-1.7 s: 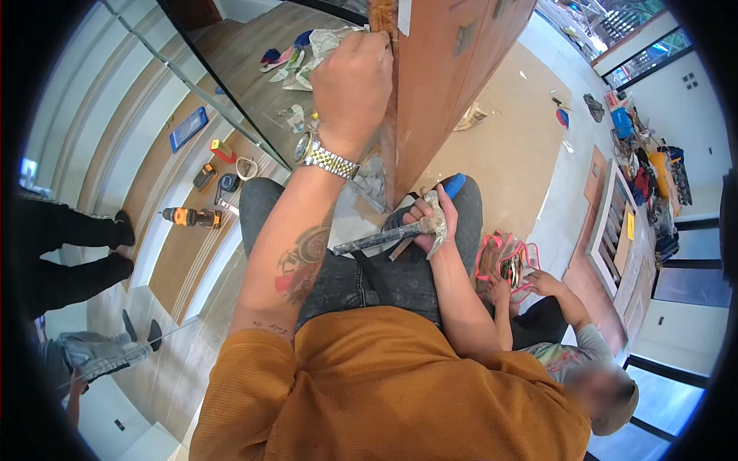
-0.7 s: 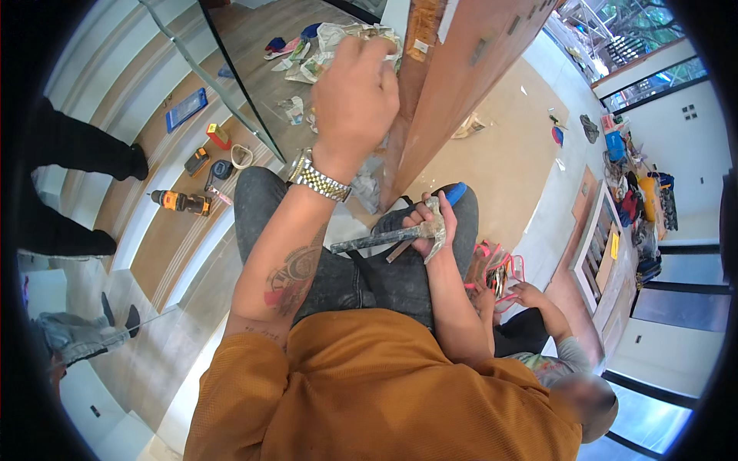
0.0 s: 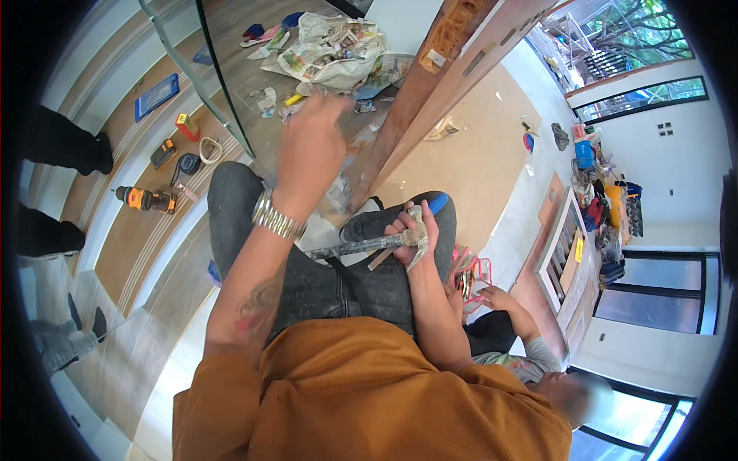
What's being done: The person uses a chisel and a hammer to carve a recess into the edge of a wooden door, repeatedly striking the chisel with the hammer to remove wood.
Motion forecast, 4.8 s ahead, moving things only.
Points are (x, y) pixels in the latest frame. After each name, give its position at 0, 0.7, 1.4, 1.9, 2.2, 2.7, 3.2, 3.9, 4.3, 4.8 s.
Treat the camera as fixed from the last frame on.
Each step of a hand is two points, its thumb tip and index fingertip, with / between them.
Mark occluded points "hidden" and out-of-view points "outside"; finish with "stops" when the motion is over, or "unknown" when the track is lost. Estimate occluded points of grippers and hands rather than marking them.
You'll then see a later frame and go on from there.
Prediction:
blue-handled chisel: (436, 205) (291, 165) (283, 132) (294, 143) (297, 150) (301, 148) (302, 190) (346, 208) (313, 152) (358, 190)
claw hammer: (383, 242) (236, 236) (152, 285) (198, 289) (196, 281) (218, 272) (177, 263) (180, 262) (178, 269) (171, 268)
left hand: (334, 119)/(346, 110) (279, 245)/(274, 237) (181, 301)/(202, 278) (240, 306)/(242, 276) (242, 291)/(248, 273) (258, 292)/(265, 266) (210, 287)/(228, 270) (210, 286)/(230, 271) (212, 294)/(232, 277) (205, 297)/(226, 277)
right hand: (426, 203)/(412, 205) (290, 149)/(316, 147) (309, 134)/(341, 116) (330, 137)/(356, 121) (332, 138)/(355, 122) (339, 143)/(356, 123) (311, 160)/(335, 153) (335, 180)/(362, 159) (322, 120)/(361, 121) (342, 134)/(381, 143)

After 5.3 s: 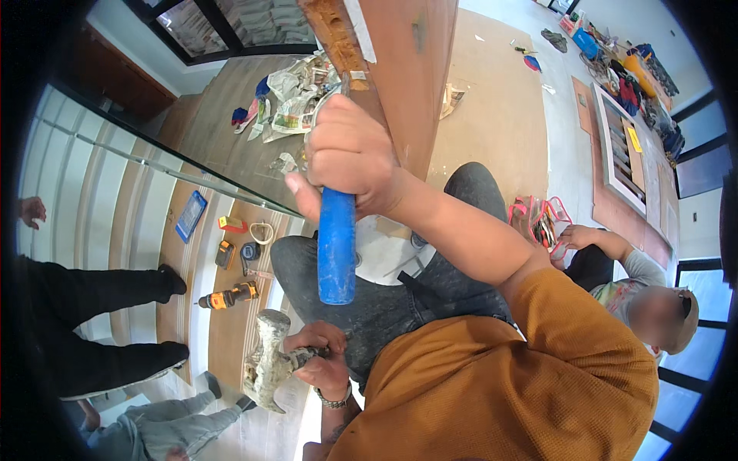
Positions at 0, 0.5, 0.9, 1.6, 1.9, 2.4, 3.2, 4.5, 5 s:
blue-handled chisel: (337, 225) (366, 227) (358, 222) (338, 225) (335, 225) (331, 225) (306, 224) (302, 215) (425, 168)
claw hammer: (279, 363) (339, 365) (353, 374) (332, 369) (333, 363) (338, 344) (294, 353) (294, 327) (288, 312)
left hand: (310, 372)/(317, 342) (372, 378)/(358, 347) (383, 359)/(362, 342) (370, 373)/(346, 341) (360, 341)/(344, 327) (370, 346)/(349, 325) (315, 359)/(320, 324) (319, 338)/(324, 305) (298, 326)/(321, 303)
right hand: (300, 181)/(335, 184) (323, 189)/(356, 183) (318, 188)/(347, 178) (306, 193)/(336, 183) (305, 182)/(333, 177) (296, 176)/(323, 178) (290, 178)/(312, 180) (289, 175)/(302, 172) (351, 126)/(380, 136)

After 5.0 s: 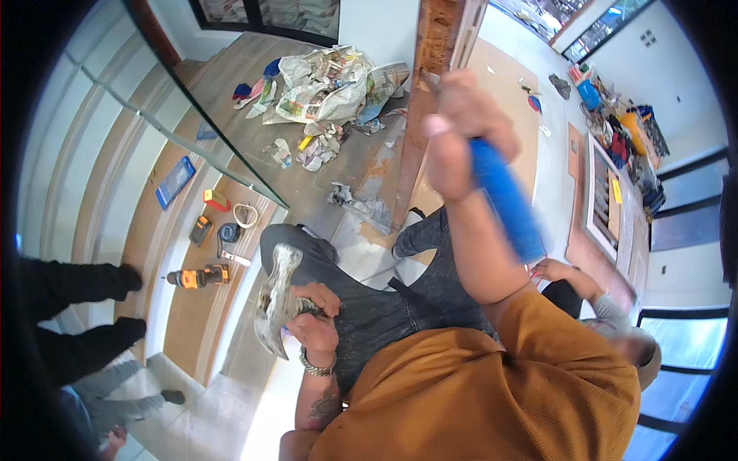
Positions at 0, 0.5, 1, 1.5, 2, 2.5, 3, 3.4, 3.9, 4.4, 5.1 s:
blue-handled chisel: (496, 179) (512, 197) (459, 203) (418, 216) (394, 215) (375, 206) (377, 196) (570, 162) (548, 191) (531, 212) (562, 190)
claw hammer: (286, 304) (282, 284) (308, 324) (380, 386) (355, 376) (334, 379) (314, 296) (284, 281) (270, 271) (276, 269) (277, 265)
left hand: (300, 322)/(320, 299) (285, 299)/(316, 292) (317, 348)/(341, 327) (399, 365)/(382, 353) (377, 375)/(361, 349) (374, 359)/(352, 343) (342, 313)/(333, 299) (289, 295)/(315, 290) (271, 280)/(300, 283) stops
right hand: (436, 121)/(458, 139) (462, 148)/(471, 152) (409, 153)/(431, 156) (377, 163)/(405, 169) (364, 160)/(394, 165) (352, 152)/(380, 158) (357, 148)/(385, 154) (521, 134)/(517, 141) (504, 129)/(502, 136) (492, 153)/(490, 156) (550, 114)/(512, 135)

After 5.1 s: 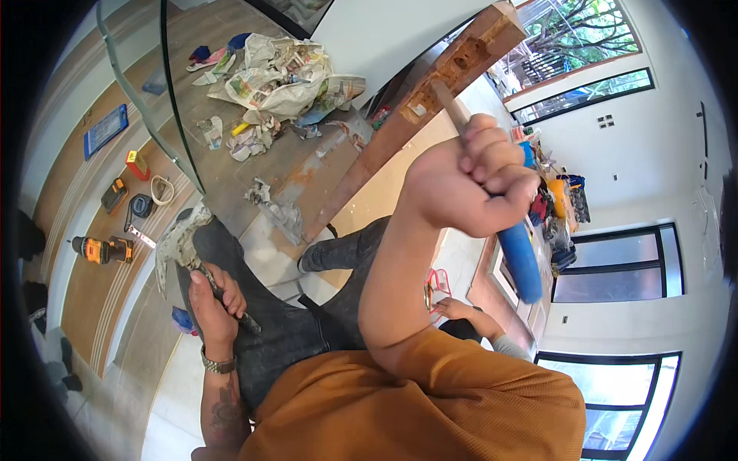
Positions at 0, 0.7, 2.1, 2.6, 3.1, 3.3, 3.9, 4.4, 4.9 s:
blue-handled chisel: (517, 248) (429, 228) (333, 261) (306, 240) (307, 238) (318, 259) (315, 266) (311, 243) (300, 260)
claw hammer: (191, 260) (275, 266) (322, 260) stops
left hand: (187, 275)/(216, 286) (280, 290)/(276, 276) (396, 156)/(379, 123) (384, 141)/(382, 130) (399, 125)/(389, 124) (394, 130)/(380, 127) (388, 140)/(370, 140) (394, 121)/(376, 107) (387, 137)/(366, 151)
right hand: (525, 180)/(482, 189) (405, 224)/(396, 236) (356, 217)/(348, 221) stops

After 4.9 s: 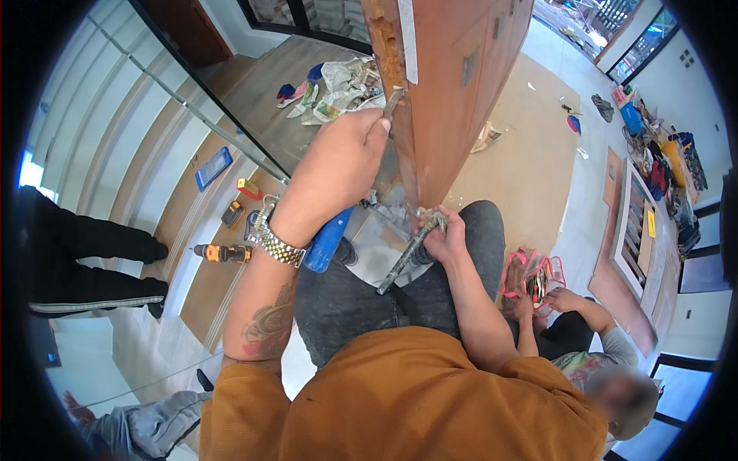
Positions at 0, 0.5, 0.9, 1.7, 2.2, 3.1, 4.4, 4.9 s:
blue-handled chisel: (332, 233) (366, 105) (409, 200) (336, 279) (404, 298) (345, 197) (350, 182) (347, 176)
claw hammer: (412, 247) (413, 245) (423, 233) (345, 241) (315, 247) (293, 263) (250, 311) (280, 353)
left hand: (383, 124)/(379, 140) (372, 124)/(367, 118) (401, 214)/(405, 193) (362, 266)/(364, 251) (332, 259)/(335, 262) (310, 274)/(318, 271) (256, 339)/(275, 299) (325, 344)/(315, 315)
right hand: (442, 206)/(433, 209) (444, 204)/(434, 206) (452, 206)/(436, 206) (364, 218)/(356, 247) (418, 257)/(405, 282) (380, 130)/(347, 159) (387, 116)/(350, 139) (382, 110)/(348, 131)

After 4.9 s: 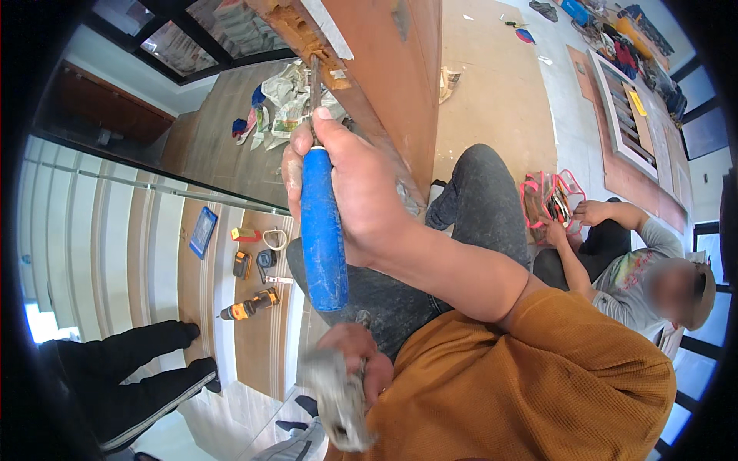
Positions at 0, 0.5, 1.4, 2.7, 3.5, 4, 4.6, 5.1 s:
blue-handled chisel: (319, 196) (309, 208) (332, 204) (311, 202) (327, 214) (336, 208) stops
claw hammer: (338, 398) (307, 370) (348, 370) (334, 403) (308, 384) (317, 394) (355, 359) (344, 400)
left hand: (377, 370)/(355, 345) (337, 386)/(333, 345) (376, 385)/(354, 347) (375, 392)/(355, 358) (336, 390)/(327, 355) (353, 399)/(338, 364) (382, 350)/(366, 343) (372, 384)/(352, 354)
right hand: (323, 107)/(298, 148) (326, 136)/(298, 175) (329, 116)/(307, 159) (317, 118)/(292, 158) (328, 132)/(303, 175) (335, 123)/(314, 166) stops

